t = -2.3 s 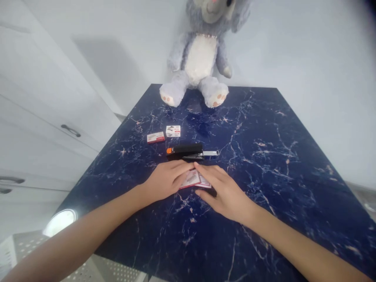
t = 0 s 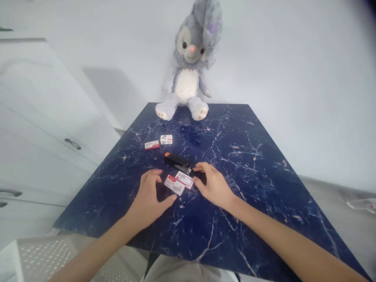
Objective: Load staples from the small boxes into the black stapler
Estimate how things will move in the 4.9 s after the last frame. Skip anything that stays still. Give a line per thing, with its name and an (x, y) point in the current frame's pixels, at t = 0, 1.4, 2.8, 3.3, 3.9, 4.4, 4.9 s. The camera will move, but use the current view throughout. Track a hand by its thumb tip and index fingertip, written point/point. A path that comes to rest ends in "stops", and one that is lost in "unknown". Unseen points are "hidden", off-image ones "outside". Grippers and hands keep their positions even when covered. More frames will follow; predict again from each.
black stapler with orange tip: (178, 163) (185, 163) (187, 158) (187, 159) (188, 159) stops
red and white staple box: (175, 185) (173, 186) (179, 171) stops
small red and white staple box: (152, 145) (152, 145) (161, 154) (165, 159) (173, 168) (173, 168) hidden
small white staple box with black print: (166, 139) (166, 139) (166, 139) (166, 139) (167, 139) (179, 152) (180, 153)
left hand: (170, 192)/(163, 178) (177, 195)/(173, 185) (163, 163)/(164, 156) (179, 183)/(183, 161) (167, 145)/(168, 134) (178, 155)/(181, 146) (178, 180)/(181, 161)
right hand: (198, 177)/(195, 167) (191, 171)/(186, 161) (192, 177)/(189, 159) stops

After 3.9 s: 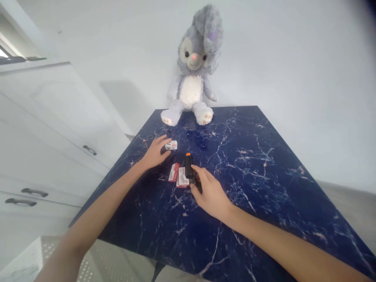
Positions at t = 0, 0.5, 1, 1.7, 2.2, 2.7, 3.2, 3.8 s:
black stapler with orange tip: (189, 167) (190, 167) (190, 168) (221, 154) (288, 131) (281, 131) (272, 137) (272, 137)
red and white staple box: (183, 177) (183, 177) (179, 178) (206, 161) (265, 135) (263, 138) (261, 141) (261, 141)
small white staple box with black print: (172, 145) (182, 158) (182, 160) (205, 148) (264, 127) (264, 127) (259, 133) (259, 133)
left hand: (171, 152)/(171, 140) (181, 162)/(183, 152) (179, 188)/(183, 168) (208, 174)/(213, 151) (268, 147)/(271, 128) (265, 145)/(264, 128) (193, 144)/(192, 137) (200, 192)/(205, 182)
right hand: (196, 185)/(191, 167) (196, 186)/(190, 168) (193, 186)/(190, 169) (220, 163)/(218, 153) (283, 132)/(282, 130) (280, 132)/(280, 129) (281, 135)/(284, 130) (213, 177)/(213, 173)

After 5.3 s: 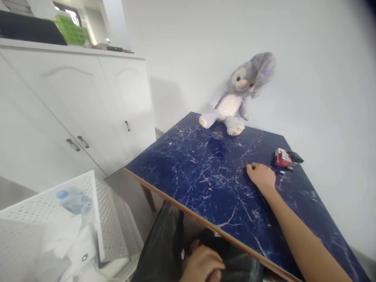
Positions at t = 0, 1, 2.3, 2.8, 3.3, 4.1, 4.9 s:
black stapler with orange tip: (295, 158) (296, 156) (203, 139) (204, 145) (203, 148) (203, 142) (199, 140)
red and white staple box: (283, 161) (281, 160) (197, 148) (197, 146) (194, 142) hidden (193, 141)
small white staple box with black print: (283, 154) (283, 151) (233, 140) (204, 133) (196, 135) stops
right hand: (250, 166)/(251, 172) (276, 157)/(289, 154) (209, 142)/(214, 133) (206, 132)/(208, 131) (207, 130)/(199, 133) (201, 150)/(207, 136) (203, 151)/(200, 151)

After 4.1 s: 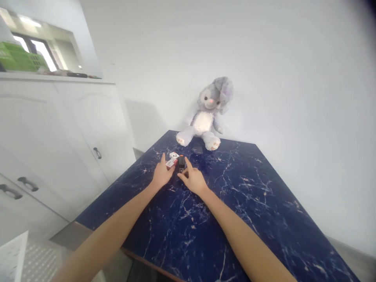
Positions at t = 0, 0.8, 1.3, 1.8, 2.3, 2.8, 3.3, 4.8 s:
small red and white staple box: (171, 162) (165, 159) (162, 160) (164, 157) (166, 157) (166, 159) (165, 160) hidden
left hand: (173, 165)/(163, 152) (167, 162)/(164, 156) (164, 162)/(161, 157) (165, 157)/(164, 154) (166, 157)/(165, 156) (167, 159)/(165, 156) (168, 161)/(165, 155) (173, 166)/(173, 162)
right hand: (179, 175)/(184, 158) (181, 176)/(178, 176) (182, 174)/(179, 175) (180, 174)/(180, 176) (179, 177)/(182, 180) (179, 176)/(183, 181) (179, 176)/(183, 181) (184, 170)/(186, 175)

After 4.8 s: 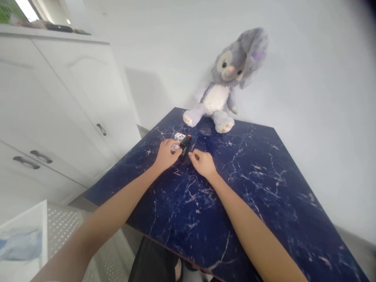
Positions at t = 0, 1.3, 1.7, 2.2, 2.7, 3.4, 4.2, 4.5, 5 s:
black stapler with orange tip: (185, 145) (188, 147) (194, 146) (194, 146) (196, 145) stops
red and white staple box: (175, 148) (181, 150) hidden hidden hidden hidden (170, 140) (182, 147) (181, 148)
red and white staple box: hidden hidden (160, 139) (155, 148) stops
left hand: (179, 151)/(178, 146) (183, 157)/(187, 158) (181, 147)/(182, 141) (181, 146)/(186, 138) (191, 148)/(187, 139) (180, 142)/(180, 134) (173, 146)/(170, 131) (181, 152)/(186, 141) (177, 145)/(183, 146)
right hand: (190, 156)/(192, 161) (191, 156)/(194, 142) (205, 155)/(201, 145) (199, 152)/(201, 146) (200, 152)/(204, 146) (210, 159)/(205, 154) (197, 163)/(196, 157) (193, 165)/(192, 161) (193, 167)/(190, 164)

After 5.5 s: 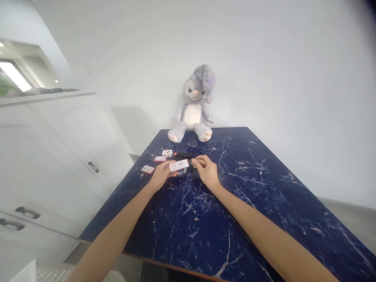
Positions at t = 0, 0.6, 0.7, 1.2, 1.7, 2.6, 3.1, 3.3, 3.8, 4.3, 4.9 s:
red and white staple box: (179, 165) (172, 161) (169, 166) (172, 168) (174, 169) (175, 170) (176, 171) (176, 172) (176, 170) (165, 159) (173, 157)
left hand: (175, 166)/(176, 163) (166, 164)/(171, 160) (163, 166)/(169, 164) (172, 171)/(173, 161) (175, 172)/(178, 164) (178, 174)/(179, 165) (178, 174)/(179, 166) (178, 175)/(180, 169) (177, 174)/(178, 167) (166, 160)/(163, 157) (171, 163)/(168, 155)
right hand: (193, 162)/(194, 161) (189, 168)/(189, 167) (186, 173)/(184, 168) (184, 174)/(182, 170) (185, 171)/(183, 170) (185, 172)/(181, 172) (187, 173)/(185, 174) (186, 178)/(184, 177) (187, 174)/(183, 167) (183, 180)/(176, 180) (184, 177)/(180, 177)

